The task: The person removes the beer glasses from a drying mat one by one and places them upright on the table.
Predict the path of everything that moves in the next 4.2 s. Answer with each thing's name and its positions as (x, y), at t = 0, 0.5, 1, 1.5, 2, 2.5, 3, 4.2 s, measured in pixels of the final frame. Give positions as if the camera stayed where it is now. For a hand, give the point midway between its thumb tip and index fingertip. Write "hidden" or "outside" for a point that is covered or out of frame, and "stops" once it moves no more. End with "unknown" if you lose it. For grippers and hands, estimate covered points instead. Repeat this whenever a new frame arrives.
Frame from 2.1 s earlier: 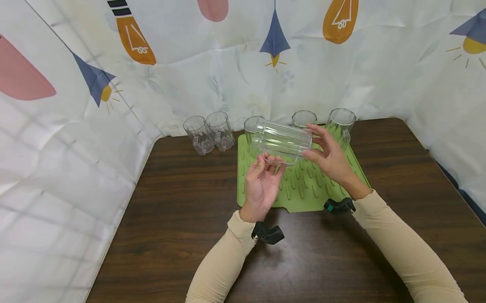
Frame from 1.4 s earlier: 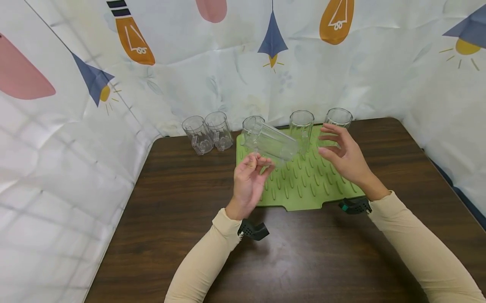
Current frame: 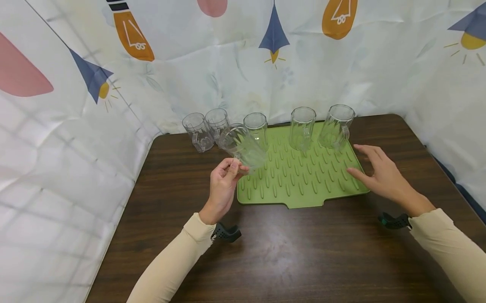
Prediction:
clear glass beer mug: (244, 146) (231, 149) (214, 157) (198, 158) (187, 157) (179, 155) (174, 148) (174, 138)
left hand: (231, 164) (219, 165) (204, 174) (186, 175) (175, 173) (167, 170) (163, 160) (163, 146)
right hand: (347, 159) (343, 168) (342, 172) unknown

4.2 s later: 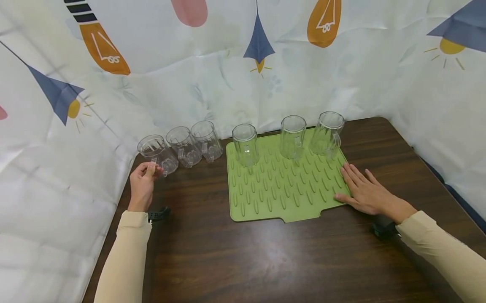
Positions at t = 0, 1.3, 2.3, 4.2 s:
left hand: (146, 164) (147, 160) (125, 154) (204, 149)

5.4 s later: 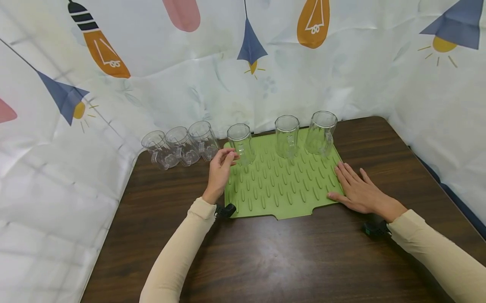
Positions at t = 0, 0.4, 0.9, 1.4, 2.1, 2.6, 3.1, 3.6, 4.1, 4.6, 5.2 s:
left hand: (226, 151) (229, 150) (233, 150) (236, 151) (239, 153) (239, 154) (238, 155) (236, 155) (233, 156) stops

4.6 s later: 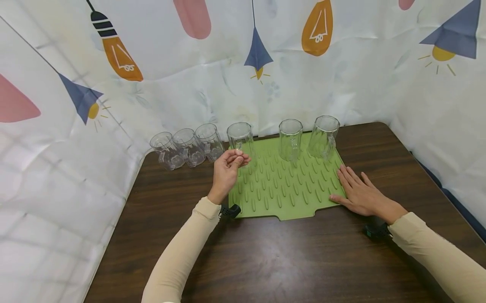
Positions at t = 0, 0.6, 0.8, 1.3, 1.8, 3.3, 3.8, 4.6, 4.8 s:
clear glass beer mug: (241, 143) (241, 141) (241, 141) (242, 142) (241, 144) (247, 157) (254, 159) (260, 164) (261, 165)
left hand: (236, 156) (235, 156) (235, 157) (237, 159) (235, 161) (239, 178) (245, 182) (252, 185) (255, 185)

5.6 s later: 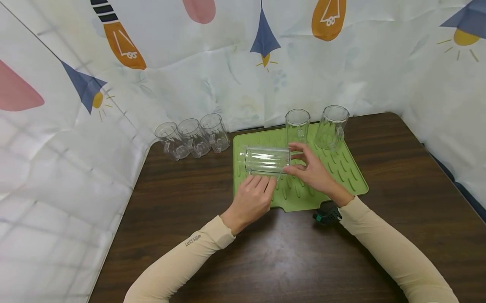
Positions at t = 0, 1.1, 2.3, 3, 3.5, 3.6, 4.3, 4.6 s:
clear glass beer mug: (267, 160) (267, 162) (276, 150) (277, 147) stops
left hand: (263, 183) (264, 186) (251, 169) (246, 164) (243, 163) (243, 163) (250, 161) (247, 157)
right hand: (280, 156) (278, 160) (288, 150) stops

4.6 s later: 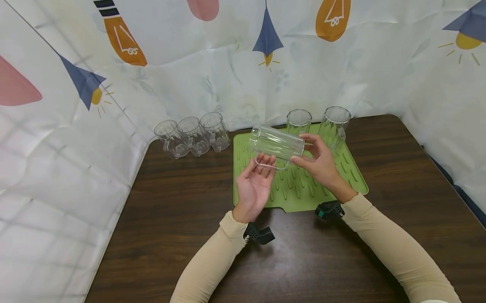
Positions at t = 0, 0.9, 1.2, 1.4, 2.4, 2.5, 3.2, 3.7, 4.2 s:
clear glass beer mug: (277, 144) (276, 147) (275, 148) (276, 148) (272, 147) (270, 147) (256, 147) (248, 148) (241, 150)
left hand: (249, 157) (250, 157) (252, 158) (253, 159) (257, 163) (257, 164) (251, 166) (243, 167) (237, 169)
right hand: (290, 148) (288, 149) (289, 149) (289, 149) (293, 150) (295, 150) (310, 154) (320, 159) (325, 166)

